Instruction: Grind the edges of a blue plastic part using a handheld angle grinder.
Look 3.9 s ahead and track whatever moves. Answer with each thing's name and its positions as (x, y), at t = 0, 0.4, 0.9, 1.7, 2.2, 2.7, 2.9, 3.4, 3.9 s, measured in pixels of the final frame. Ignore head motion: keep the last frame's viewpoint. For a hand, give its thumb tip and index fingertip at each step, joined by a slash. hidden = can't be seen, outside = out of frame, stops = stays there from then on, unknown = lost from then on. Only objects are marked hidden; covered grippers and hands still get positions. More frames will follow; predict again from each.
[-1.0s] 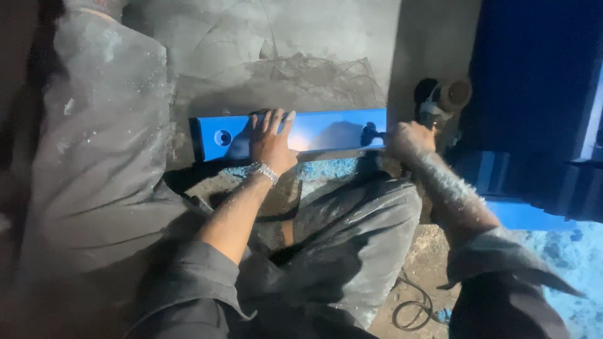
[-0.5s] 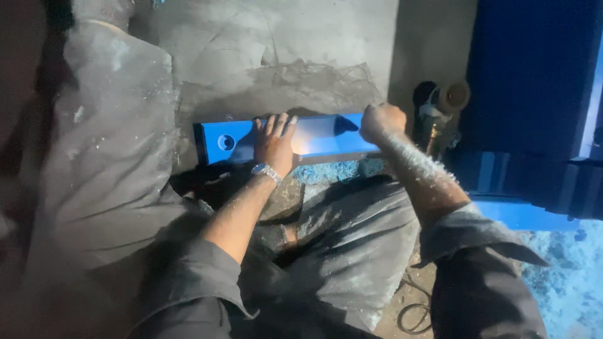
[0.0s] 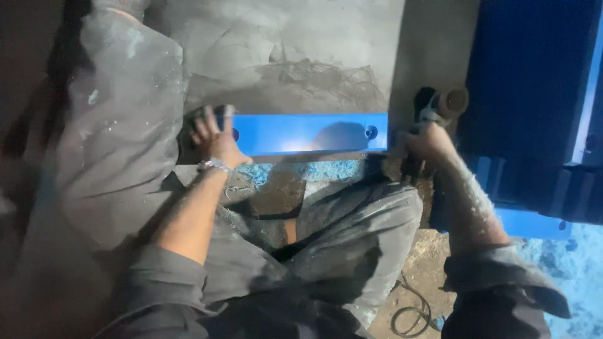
small dark deburring tool: (399, 147) (308, 140) (239, 118) (234, 140) (246, 112) (303, 155) (322, 181) (382, 135) (328, 183)
left hand: (258, 163)/(242, 106) (248, 161)/(222, 113) (248, 159)/(228, 110) (244, 151)/(220, 105) (244, 154)/(214, 105) (248, 141)/(218, 108) (234, 133)/(232, 125) (240, 144)/(234, 129) (249, 156)/(250, 155)
right hand: (401, 133)/(409, 134) (303, 148)/(303, 137) (246, 126)/(244, 125) (238, 142)/(241, 136) (245, 112)/(253, 100) (306, 154)/(306, 156) (322, 180)/(320, 180) (369, 137)/(383, 131) (332, 181)/(336, 180)

